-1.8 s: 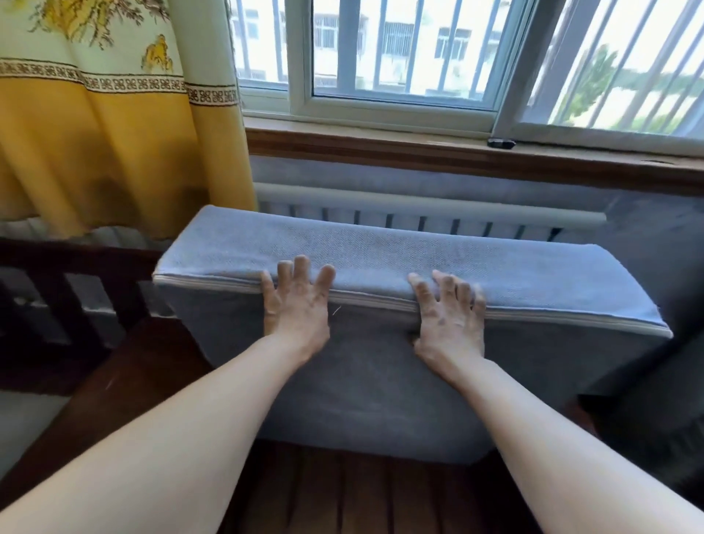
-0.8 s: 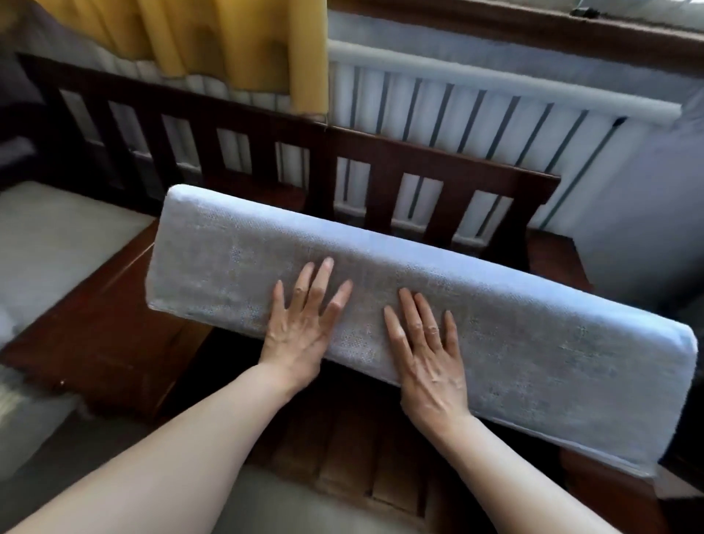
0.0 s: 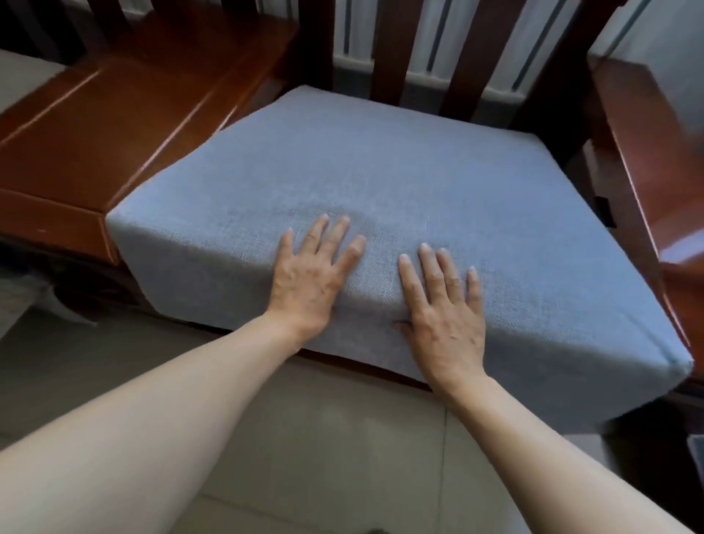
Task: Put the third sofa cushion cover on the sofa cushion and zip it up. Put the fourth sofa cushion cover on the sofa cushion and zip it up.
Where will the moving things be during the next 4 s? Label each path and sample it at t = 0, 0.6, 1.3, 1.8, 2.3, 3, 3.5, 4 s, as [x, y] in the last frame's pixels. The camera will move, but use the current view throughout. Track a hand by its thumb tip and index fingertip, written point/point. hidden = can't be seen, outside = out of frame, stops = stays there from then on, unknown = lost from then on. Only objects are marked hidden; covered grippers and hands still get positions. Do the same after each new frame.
blue-gray covered sofa cushion: [396, 237] [383, 248] [390, 237] [410, 249] [374, 228] [384, 241] stops
left hand: [312, 310]/[350, 241] [319, 353]/[354, 295] [368, 299]/[371, 259] [247, 339]/[230, 285] [418, 402]/[445, 376] outside unknown
right hand: [410, 317]/[409, 256] [378, 383]/[392, 304] [450, 311]/[460, 277] [291, 348]/[270, 320] [487, 402]/[535, 380] [647, 147]/[622, 131] outside unknown

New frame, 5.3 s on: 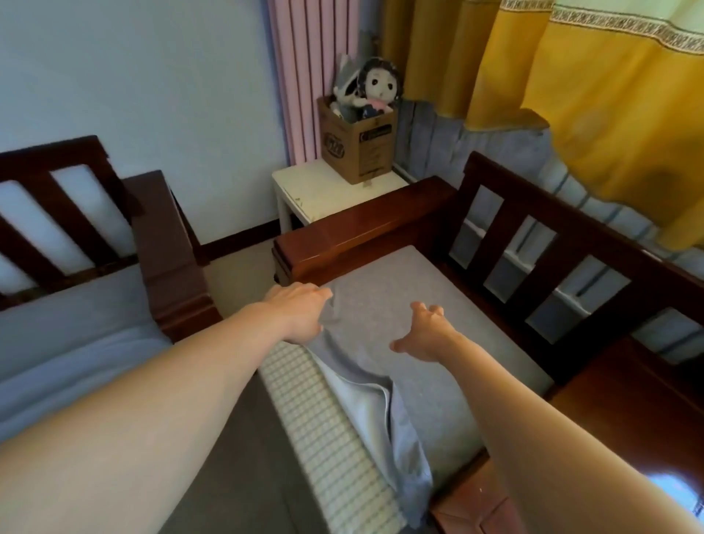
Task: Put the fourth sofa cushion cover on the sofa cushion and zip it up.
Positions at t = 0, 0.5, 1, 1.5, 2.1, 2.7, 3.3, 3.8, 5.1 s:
cream checked sofa cushion: [380, 385] [380, 385] [380, 385] [380, 385] [380, 385] [380, 385] [380, 385] [350, 379] [349, 388]
gray zippered cushion cover: [412, 352] [412, 352] [412, 352] [412, 352] [412, 352] [412, 352] [412, 352] [412, 352] [390, 365]
left hand: [322, 319]/[330, 292] [328, 278]/[342, 266] [291, 320]/[313, 311] [267, 334]/[290, 329] [254, 399]/[284, 387] [266, 421]/[282, 397] [267, 416]/[283, 405] [288, 406]/[310, 397] [341, 515]/[368, 527]
right hand: [389, 342]/[412, 304] [372, 312]/[407, 290] [318, 360]/[354, 340] [287, 382]/[324, 363] [270, 450]/[304, 427] [279, 467]/[304, 441] [284, 466]/[308, 438] [305, 461]/[321, 426] outside

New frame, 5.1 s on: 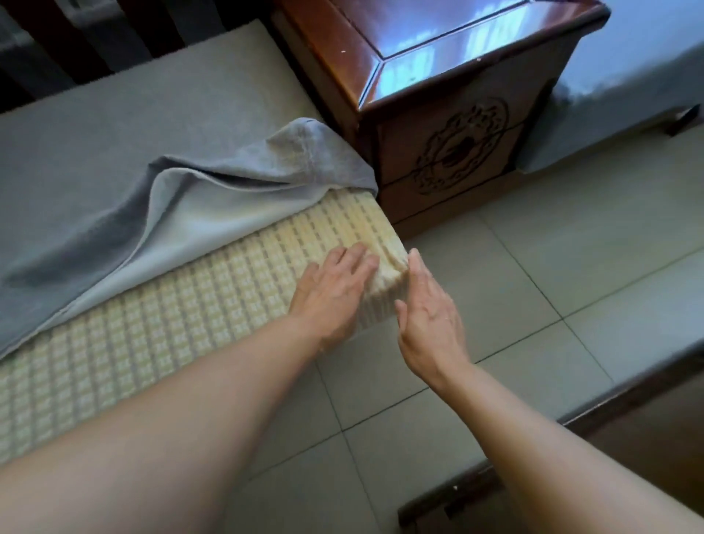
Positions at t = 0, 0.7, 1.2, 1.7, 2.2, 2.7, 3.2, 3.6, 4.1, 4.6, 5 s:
cream checked sofa cushion: [165, 259] [192, 240] [191, 238] [182, 223] [161, 210] [157, 157] [165, 116] [156, 115] [153, 111] [145, 132] [132, 136]
gray zippered cushion cover: [154, 182] [176, 165] [167, 159] [137, 147] [71, 117] [39, 31] outside outside outside [13, 42] [1, 26]
left hand: [358, 295]/[377, 246] [386, 305]/[407, 241] [401, 298]/[407, 253] [387, 274]/[401, 216] [340, 178]/[367, 75] outside outside outside outside outside outside
right hand: [399, 295]/[412, 246] [407, 292]/[396, 279] [406, 292]/[388, 284] [420, 241]/[392, 261] [395, 153]/[386, 193] outside outside outside outside outside/[270, 45] outside

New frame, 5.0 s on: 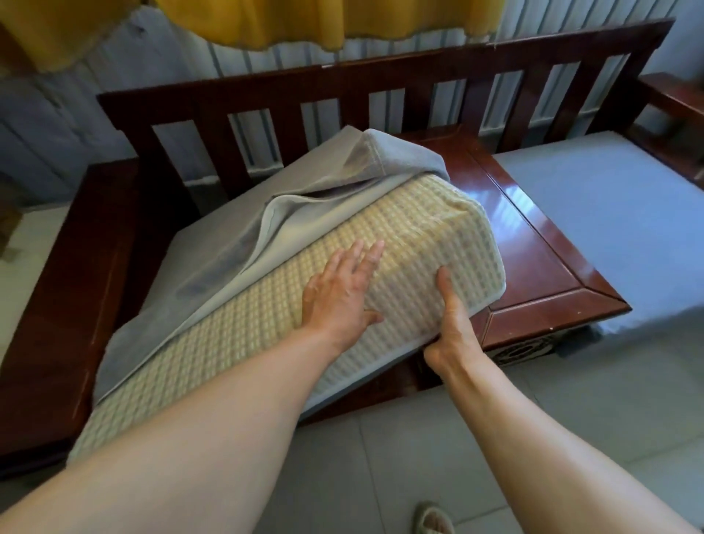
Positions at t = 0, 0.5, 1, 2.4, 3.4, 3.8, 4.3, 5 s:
cream checked sofa cushion: [292, 286] [285, 166] [215, 158] [193, 52] [177, 73] [166, 60] [132, 76] [114, 63]
gray zippered cushion cover: [253, 231] [217, 118] [281, 223] [217, 104] [173, 8] outside [139, 11] [116, 3]
left hand: [383, 310]/[379, 234] [354, 133]/[349, 59] [283, 75]/[265, 23] outside [142, 13]/[142, 48] [68, 4]/[76, 47] outside outside
right hand: [432, 264]/[427, 293] [360, 163]/[401, 210] [352, 73]/[359, 157] outside outside/[194, 48] outside/[130, 30] [80, 81]/[73, 83] [38, 69]/[50, 80]

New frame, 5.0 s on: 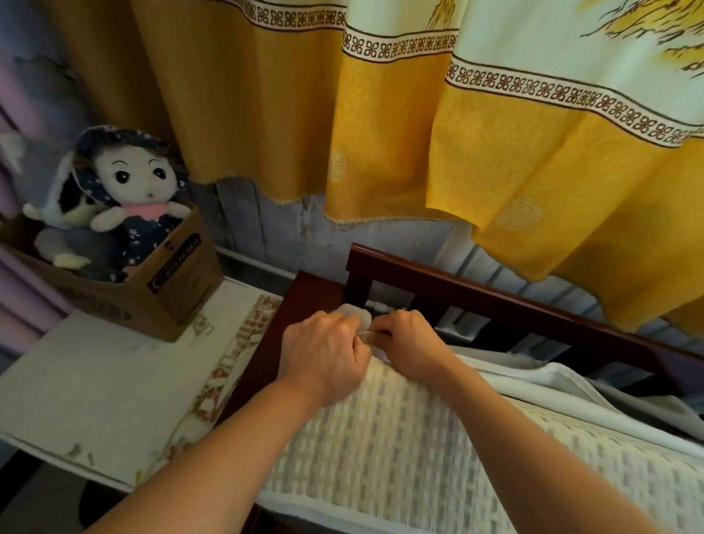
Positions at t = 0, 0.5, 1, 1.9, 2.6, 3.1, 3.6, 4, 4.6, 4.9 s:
cream checked sofa cushion: [484, 468] [489, 477] [476, 473] [488, 489] [505, 533] [542, 532] [586, 510] [620, 491] [591, 469] [602, 472]
gray zippered cushion cover: [512, 377] [519, 385] [506, 373] [450, 382] [428, 431] [437, 424] [458, 395] [489, 383] [509, 392] [535, 398]
left hand: [359, 330]/[354, 337] [354, 324]/[358, 339] [339, 314]/[333, 330] [321, 501]/[318, 382] [284, 472]/[289, 474] [315, 476]/[326, 473] [395, 521]/[412, 441] [517, 525]/[552, 414] [679, 531]/[633, 412] outside
right hand: [367, 332]/[371, 347] [389, 349]/[389, 361] [369, 331]/[379, 344] [334, 362]/[359, 369] [384, 521]/[377, 508] [385, 495]/[392, 483] [515, 412]/[514, 415] [658, 383]/[655, 382] outside outside

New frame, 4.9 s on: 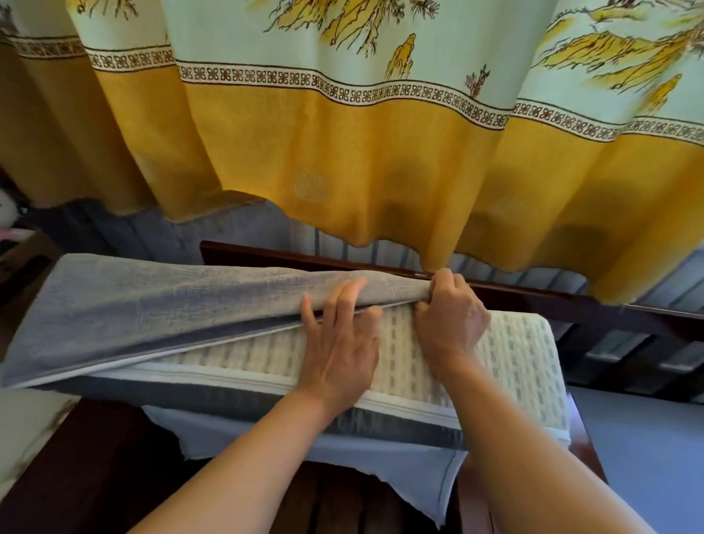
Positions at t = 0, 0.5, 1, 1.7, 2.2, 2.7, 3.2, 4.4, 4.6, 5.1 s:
cream checked sofa cushion: [303, 363] [317, 359] [318, 356] [324, 342] [328, 347] [362, 350] [389, 339] [327, 366] [307, 368] [273, 365]
gray zippered cushion cover: [225, 308] [258, 296] [264, 292] [299, 284] [305, 281] [349, 285] [395, 281] [346, 302] [320, 302] [280, 307]
left hand: [375, 333]/[373, 314] [389, 289]/[398, 289] [402, 282]/[401, 289] [439, 296]/[409, 299] [439, 298]/[407, 301] [507, 302]/[498, 299] [502, 292]/[513, 293] [511, 347]/[483, 339] [370, 326]/[368, 320] [320, 329]/[313, 338]
right hand: [433, 304]/[434, 299] [423, 298]/[427, 298] [427, 273]/[431, 287] [498, 276]/[494, 273] [533, 292]/[524, 290] [525, 300]/[518, 295] [560, 345]/[560, 345] [512, 359]/[537, 370] [481, 359]/[485, 355] [381, 360]/[384, 373]

